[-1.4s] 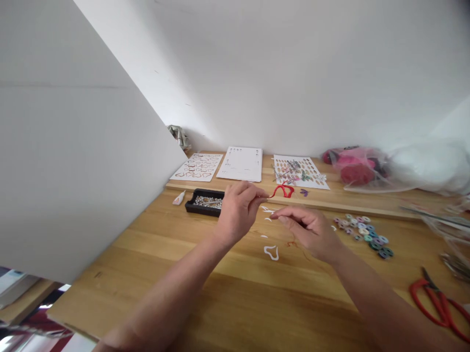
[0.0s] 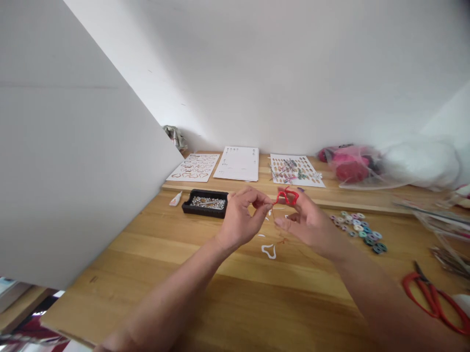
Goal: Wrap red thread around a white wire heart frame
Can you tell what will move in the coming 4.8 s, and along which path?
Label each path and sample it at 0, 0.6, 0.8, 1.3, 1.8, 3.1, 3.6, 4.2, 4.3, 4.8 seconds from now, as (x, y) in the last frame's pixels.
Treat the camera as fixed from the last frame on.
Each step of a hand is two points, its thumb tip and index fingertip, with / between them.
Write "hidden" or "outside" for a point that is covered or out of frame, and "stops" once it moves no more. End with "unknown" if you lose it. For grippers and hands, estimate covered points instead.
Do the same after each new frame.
red thread-wrapped wire heart frame: (287, 198) (288, 201) (287, 202) (282, 203) (280, 204) (269, 195) (269, 213) (267, 221) stops
left hand: (269, 204)/(270, 207) (273, 211)/(275, 212) (273, 213)/(275, 213) (274, 218)/(274, 216) (276, 218)/(273, 217) (269, 208)/(263, 212) (276, 227)/(265, 230) (269, 232)/(262, 234) stops
right hand: (275, 218)/(276, 193) (278, 206)/(279, 211) (277, 208)/(278, 211) (274, 210)/(275, 213) (274, 209)/(273, 211) (280, 208)/(280, 198) (279, 221)/(270, 217) (270, 224)/(269, 224) (270, 225)/(268, 224) (267, 221)/(264, 222)

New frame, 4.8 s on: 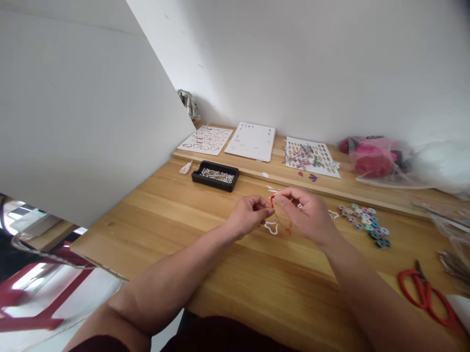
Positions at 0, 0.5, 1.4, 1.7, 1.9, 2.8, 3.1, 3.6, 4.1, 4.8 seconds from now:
right hand: (277, 198)/(274, 199) (278, 198)/(274, 199) (278, 197)/(277, 202) (290, 186)/(281, 194) (281, 193)/(278, 198) (275, 202)/(277, 205) (276, 200)/(278, 205) (275, 199)/(277, 202) (276, 201)/(279, 205) (272, 201)/(276, 207)

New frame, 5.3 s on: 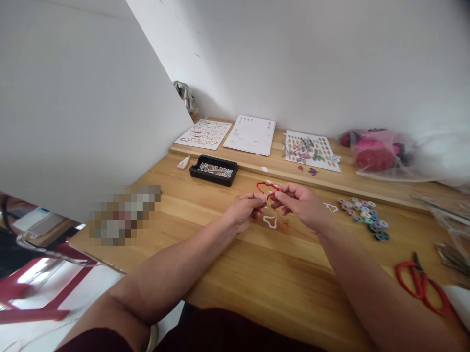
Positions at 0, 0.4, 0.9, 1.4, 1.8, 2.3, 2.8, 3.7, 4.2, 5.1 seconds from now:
red thread-wrapped wire heart frame: (267, 189) (268, 190) (270, 191) (270, 190) (269, 190) (269, 191) (267, 191) (277, 199) stops
left hand: (270, 200)/(264, 202) (271, 198)/(264, 202) (273, 200)/(267, 205) (274, 200)/(266, 205) (270, 198)/(264, 203) (271, 197)/(263, 201) (271, 197)/(265, 202) (276, 206)/(270, 209) stops
right hand: (271, 195)/(272, 197) (269, 197)/(271, 199) (269, 195)/(273, 198) (269, 194)/(274, 196) (268, 193)/(274, 195) (269, 192)/(272, 195) (267, 192)/(270, 196) (275, 188)/(273, 195) (276, 188)/(276, 199) (279, 186)/(280, 197)

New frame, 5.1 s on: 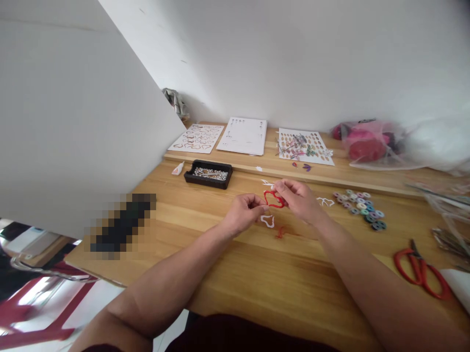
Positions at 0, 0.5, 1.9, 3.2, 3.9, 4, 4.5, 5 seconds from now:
red thread-wrapped wire heart frame: (274, 199) (274, 204) (271, 197) (275, 206) (270, 197) (269, 196) (262, 186) (266, 186)
left hand: (270, 207)/(265, 210) (270, 210)/(266, 213) (269, 204)/(263, 207) (270, 211)/(266, 213) (266, 204)/(262, 207) (266, 204)/(261, 206) (262, 194)/(257, 197) (266, 195)/(260, 194)
right hand: (273, 185)/(275, 196) (268, 191)/(273, 202) (271, 189)/(275, 198) (267, 192)/(274, 201) (267, 200)/(273, 205) (266, 200)/(272, 205) (260, 196)/(264, 197) (263, 193)/(262, 191)

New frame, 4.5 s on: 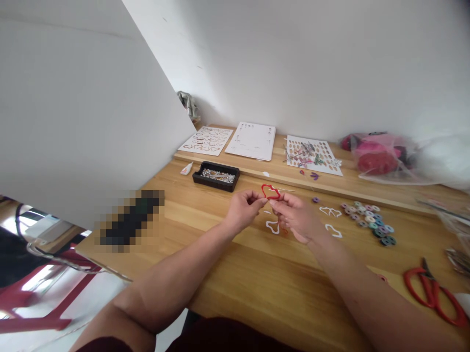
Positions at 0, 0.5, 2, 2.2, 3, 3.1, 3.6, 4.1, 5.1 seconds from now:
red thread-wrapped wire heart frame: (270, 192) (275, 192) (280, 201) (282, 212) (282, 204) (285, 224) (273, 188) (275, 223) (271, 198)
left hand: (270, 199)/(264, 202) (274, 201)/(267, 199) (272, 206)/(267, 207) (271, 215)/(269, 215) (269, 207)/(265, 208) (270, 221)/(268, 220) (265, 196)/(260, 199) (259, 215)/(263, 217) (259, 205)/(260, 207)

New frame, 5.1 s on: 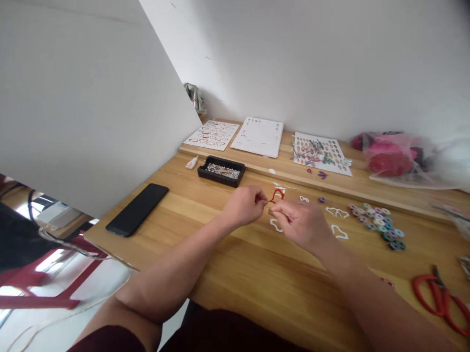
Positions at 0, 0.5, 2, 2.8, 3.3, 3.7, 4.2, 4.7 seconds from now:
red thread-wrapped wire heart frame: (278, 196) (289, 202) (283, 187) (282, 187) (280, 189) (287, 193) (286, 193) (289, 187)
left hand: (265, 203)/(265, 205) (277, 206)/(272, 208) (275, 195)/(268, 195) (276, 193)/(268, 196) (273, 194)/(268, 195) (275, 198)/(273, 201) (278, 197)/(273, 200) (280, 197)/(279, 195)
right hand: (277, 210)/(274, 217) (276, 204)/(283, 212) (268, 212)/(274, 217) (269, 214)/(275, 217) (269, 215)/(271, 203) (278, 200)/(278, 200) (273, 204)/(273, 194) (279, 202)/(281, 202)

